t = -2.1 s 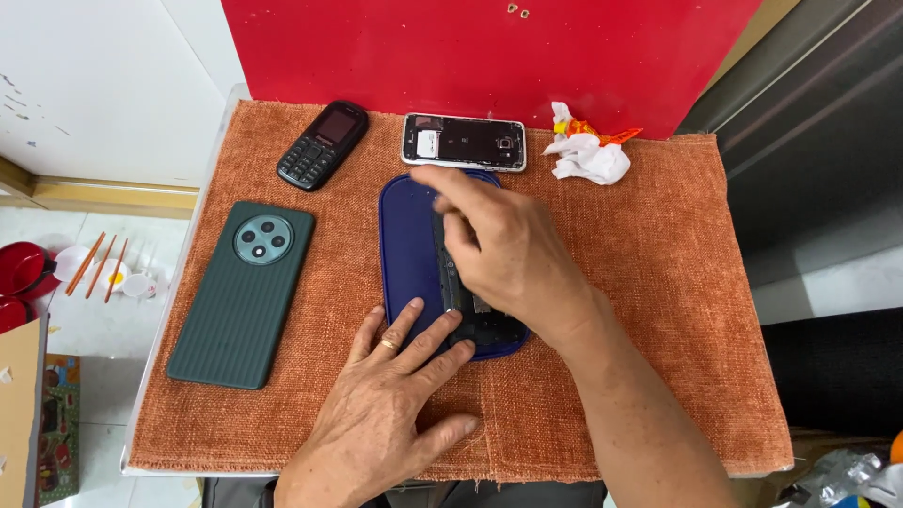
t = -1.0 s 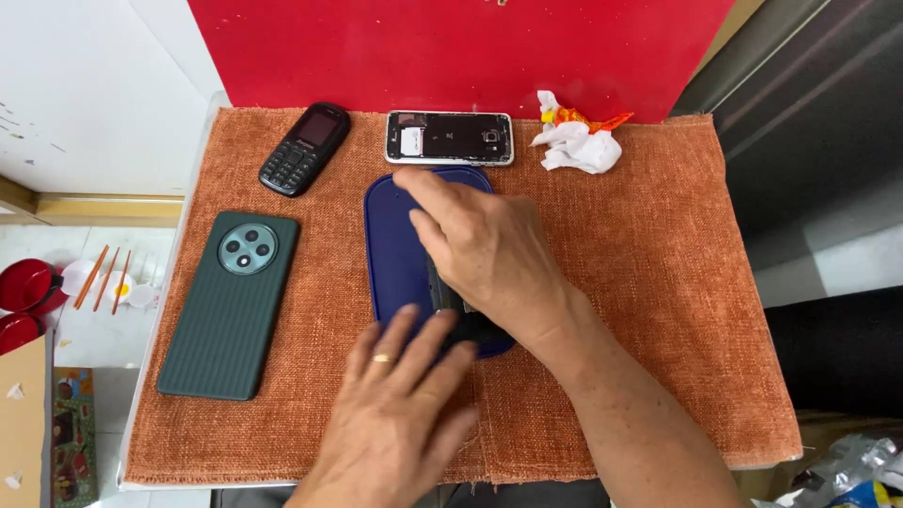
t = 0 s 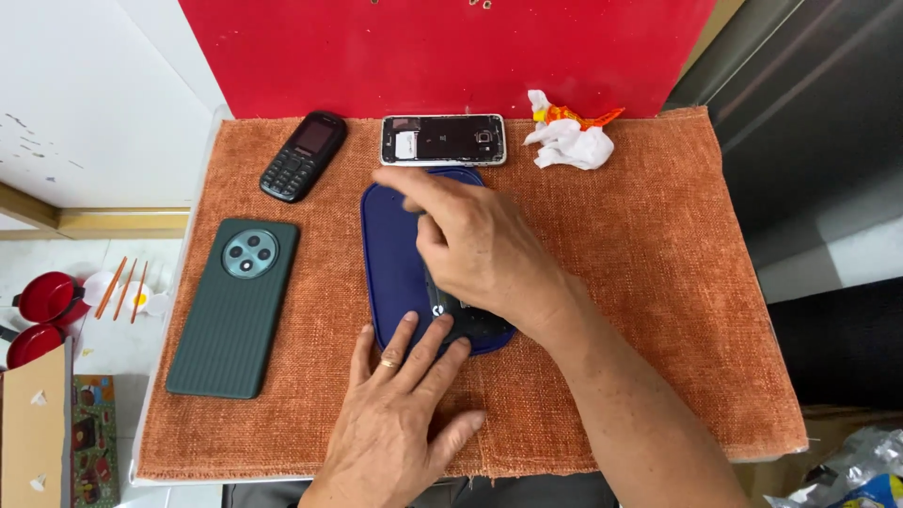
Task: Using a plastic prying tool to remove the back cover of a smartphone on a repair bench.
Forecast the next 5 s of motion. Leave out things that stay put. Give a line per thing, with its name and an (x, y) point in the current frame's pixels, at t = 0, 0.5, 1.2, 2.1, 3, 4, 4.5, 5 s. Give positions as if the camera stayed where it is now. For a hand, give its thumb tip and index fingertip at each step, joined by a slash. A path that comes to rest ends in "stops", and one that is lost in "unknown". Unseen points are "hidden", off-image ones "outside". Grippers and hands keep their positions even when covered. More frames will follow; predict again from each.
left hand: (482, 414)/(465, 342) (285, 352)/(327, 306) (484, 418)/(462, 342) (485, 427)/(463, 345) (476, 419)/(460, 351) (482, 415)/(473, 364) (478, 415)/(472, 371) (482, 423)/(477, 363)
right hand: (431, 217)/(375, 175) (421, 214)/(380, 186) (417, 217)/(373, 186) (425, 215)/(380, 183) (414, 221)/(368, 186) (406, 227)/(357, 191) (412, 213)/(374, 182) (409, 224)/(364, 190)

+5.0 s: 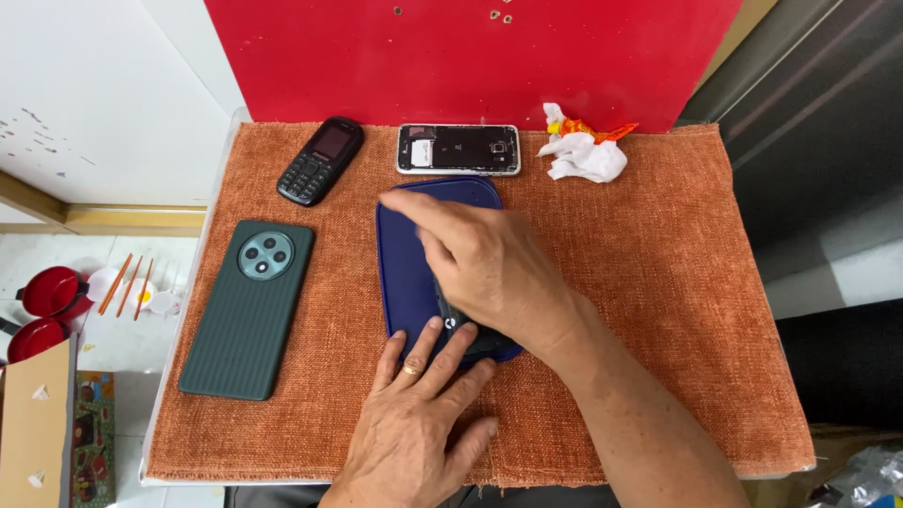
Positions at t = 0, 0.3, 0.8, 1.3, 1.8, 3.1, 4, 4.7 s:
left hand: (494, 426)/(491, 367) (508, 442)/(492, 363) (497, 431)/(485, 371) (498, 430)/(485, 371) (498, 429)/(487, 372) (498, 429)/(486, 372) (523, 409)/(522, 339) (481, 429)/(472, 367)

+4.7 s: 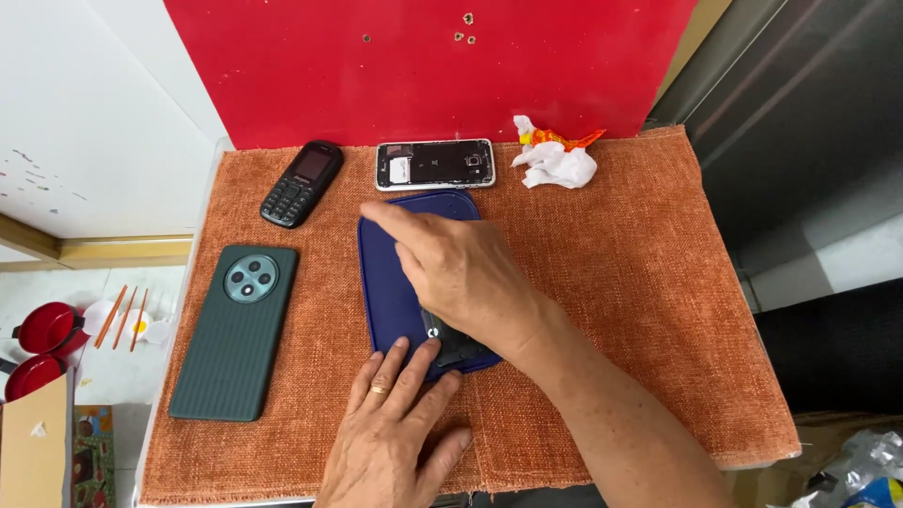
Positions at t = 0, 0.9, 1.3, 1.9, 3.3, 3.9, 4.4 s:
left hand: (469, 435)/(457, 375) (490, 469)/(466, 374) (490, 460)/(465, 381) (485, 455)/(463, 380) (479, 449)/(460, 384) stops
right hand: (406, 240)/(367, 204) (403, 240)/(365, 209) (410, 233)/(372, 200) (411, 241)/(364, 206) (397, 233)/(401, 231) (404, 231)/(360, 217) (407, 235)/(354, 213)

